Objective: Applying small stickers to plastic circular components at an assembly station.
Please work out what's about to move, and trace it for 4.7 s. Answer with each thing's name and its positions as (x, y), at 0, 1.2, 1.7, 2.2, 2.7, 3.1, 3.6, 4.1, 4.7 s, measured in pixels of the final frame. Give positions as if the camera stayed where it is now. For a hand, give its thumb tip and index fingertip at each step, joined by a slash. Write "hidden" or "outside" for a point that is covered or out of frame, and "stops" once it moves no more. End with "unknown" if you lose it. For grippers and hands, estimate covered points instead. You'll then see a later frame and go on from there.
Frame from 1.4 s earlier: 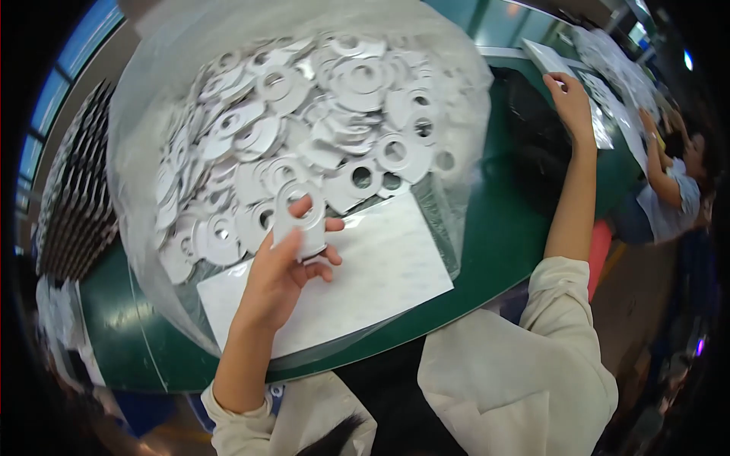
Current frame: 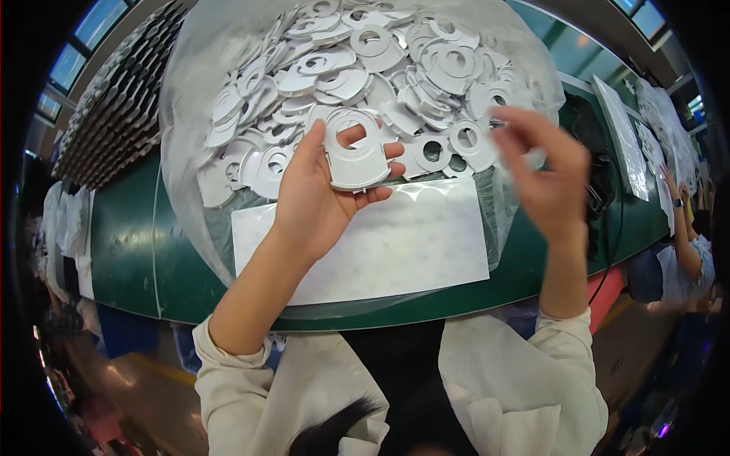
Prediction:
white plastic component with round hole: (355, 150) (371, 177) (376, 178) (378, 177) (378, 177) (384, 183) stops
translucent round sticker: hidden hidden hidden hidden (466, 195) (427, 157) (411, 145) (387, 168) (386, 169)
left hand: (317, 122)/(369, 127) (336, 150)/(390, 159) (345, 144)/(397, 162) (346, 145)/(395, 162) (343, 148)/(390, 162) (346, 148)/(398, 167) (358, 153)/(397, 174) (348, 150)/(398, 174) (349, 151)/(400, 176)
right hand: (502, 139)/(499, 119) (497, 113)/(439, 136) (467, 205)/(471, 184) (468, 205)/(473, 181) (473, 209)/(480, 204) (439, 184)/(447, 184) (430, 153)/(426, 159) (408, 174)/(410, 175) (407, 176)/(409, 175)

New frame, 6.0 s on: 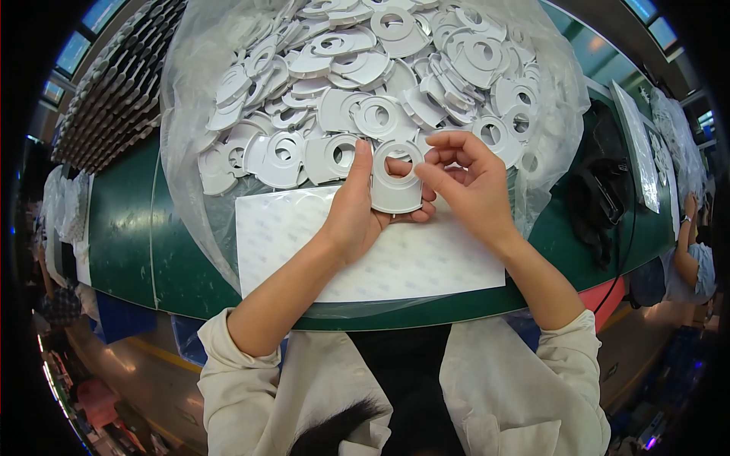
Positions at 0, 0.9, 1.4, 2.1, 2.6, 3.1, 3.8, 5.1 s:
white plastic component with round hole: (396, 178) (410, 188) (374, 160) (164, 251) stops
white plastic component with round hole: (448, 148) (448, 148) (448, 148) (448, 148) (448, 148) (478, 147) (422, 178) (422, 184)
translucent round sticker: (398, 164) (413, 174) hidden hidden hidden hidden hidden hidden
translucent round sticker: hidden hidden hidden hidden hidden hidden (480, 204) (424, 168)
left hand: (354, 140)/(416, 171) (370, 143)/(425, 188) (336, 140)/(362, 132) (132, 222)/(121, 228) (425, 178)/(435, 143) (464, 170)/(480, 113) (394, 147)/(434, 146) (384, 143)/(444, 173)
right hand: (427, 166)/(425, 155) (416, 182)/(447, 176) (484, 150)/(482, 140) (493, 225)/(497, 201) (493, 237)/(496, 214) (494, 238)/(497, 213) (493, 233)/(500, 226) (446, 170)/(443, 169)

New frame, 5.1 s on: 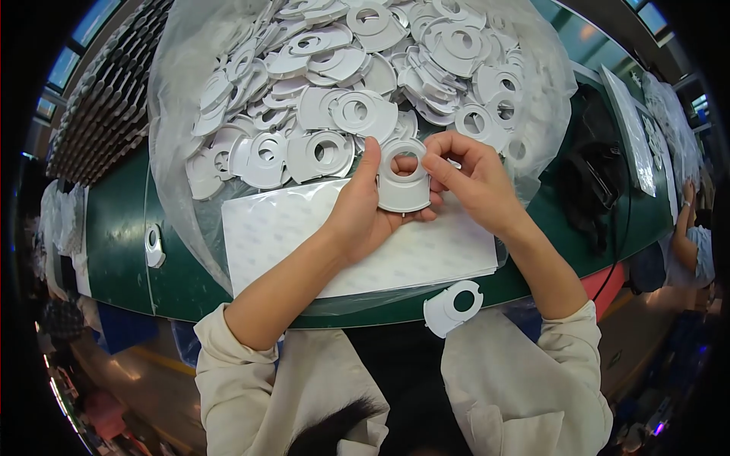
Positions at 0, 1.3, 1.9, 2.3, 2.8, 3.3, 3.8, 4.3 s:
white plastic component with round hole: (403, 177) (407, 179) (412, 189) (348, 153) (150, 231) (149, 239) stops
translucent round sticker: (405, 161) (408, 164) (414, 174) hidden hidden hidden hidden hidden
translucent round sticker: hidden hidden hidden hidden hidden hidden (494, 162) (483, 145)
left hand: (364, 138)/(427, 165) (365, 137)/(426, 170) (369, 138)/(432, 179) (295, 103)/(352, 126) (137, 205)/(124, 217) (449, 192)/(462, 172) (462, 193)/(465, 175) (459, 194)/(460, 177)
right hand: (427, 161)/(425, 161) (432, 150)/(425, 143) (425, 176)/(448, 162) (470, 155)/(470, 149) (477, 226)/(481, 203) (479, 230)/(485, 216) (508, 166)/(518, 160) (496, 141)/(504, 136)

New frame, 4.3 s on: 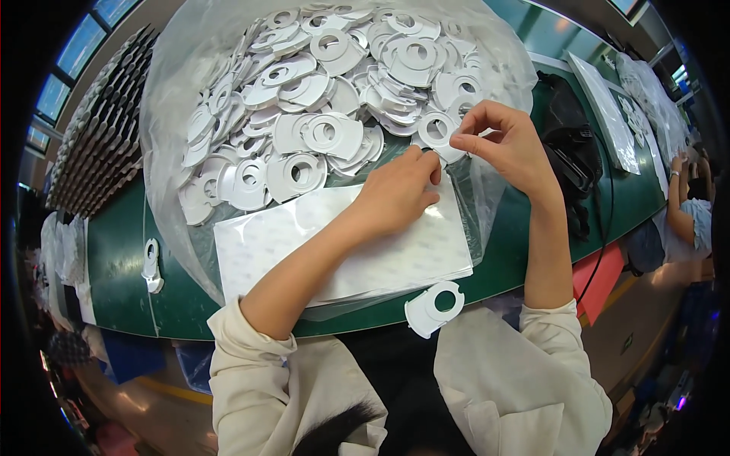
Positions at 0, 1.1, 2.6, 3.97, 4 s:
translucent round sticker: (445, 148) (431, 128) (428, 97) (424, 122) (425, 121)
left hand: (431, 198)/(430, 182) (395, 128)/(397, 128) (391, 129)/(394, 134) (405, 131)/(410, 129) (404, 129)/(410, 130)
right hand: (457, 143)/(464, 137) (441, 126)/(449, 137) (446, 115)/(435, 93) (425, 142)/(422, 140) (428, 138)/(424, 138)

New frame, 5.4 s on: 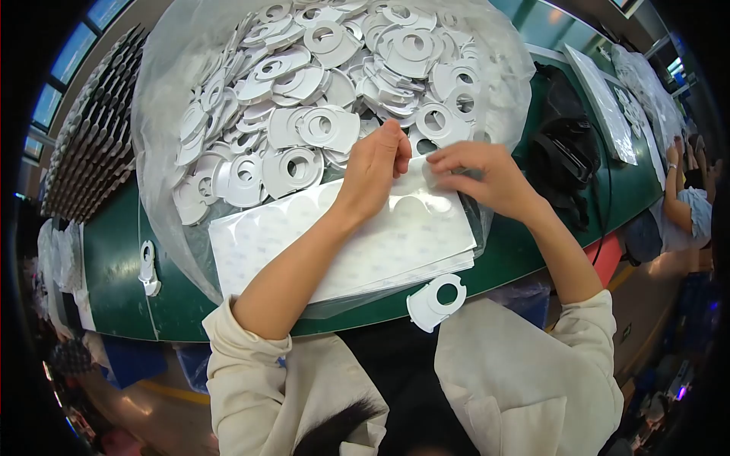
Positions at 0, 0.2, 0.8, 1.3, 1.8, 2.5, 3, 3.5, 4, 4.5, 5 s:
white plastic component with round hole: (436, 301) (436, 301) (452, 285) (410, 205) (370, 163) (367, 168) stops
translucent round sticker: hidden hidden hidden hidden (447, 198) (371, 141) (366, 152) stops
left hand: (388, 119)/(405, 159) (393, 121)/(405, 159) (442, 311)/(452, 284) (414, 252)/(430, 167) (334, 139)/(383, 146) (330, 140)/(391, 153) (330, 142)/(388, 158) stops
right hand: (447, 184)/(441, 172) (455, 200)/(444, 188) (458, 169)/(457, 155) (461, 229)/(461, 209) (462, 231)/(467, 221) (390, 140)/(394, 145) (387, 152)/(390, 158) (386, 155)/(389, 158) stops

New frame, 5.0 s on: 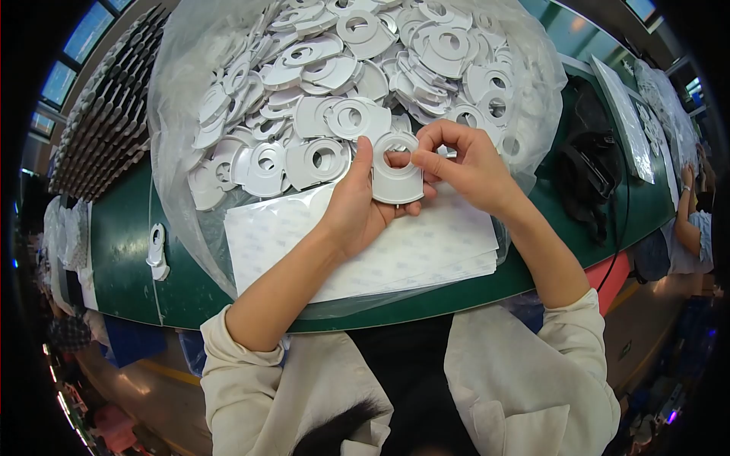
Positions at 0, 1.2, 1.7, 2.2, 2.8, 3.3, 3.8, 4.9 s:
white plastic component with round hole: (397, 169) (407, 184) (401, 180) (144, 227) (151, 247) stops
white plastic component with round hole: (358, 119) (358, 119) (358, 119) (358, 119) (359, 121) (362, 125) (376, 175) (393, 173)
translucent round sticker: (397, 153) (409, 166) (404, 164) hidden hidden hidden hidden hidden
translucent round sticker: hidden hidden hidden hidden hidden hidden (424, 176) (392, 158)
left hand: (357, 137)/(415, 160) (353, 135)/(428, 175) (364, 132)/(412, 174) (159, 229)/(126, 210) (343, 150)/(339, 105) (364, 143)/(348, 89) (357, 132)/(374, 157) (348, 139)/(413, 160)
right hand: (416, 159)/(421, 159) (408, 163)/(435, 158) (425, 151)/(428, 150) (445, 179)/(448, 172) (434, 180)/(436, 164) (433, 185)/(437, 170) (435, 177)/(441, 167) (412, 160)/(414, 162)

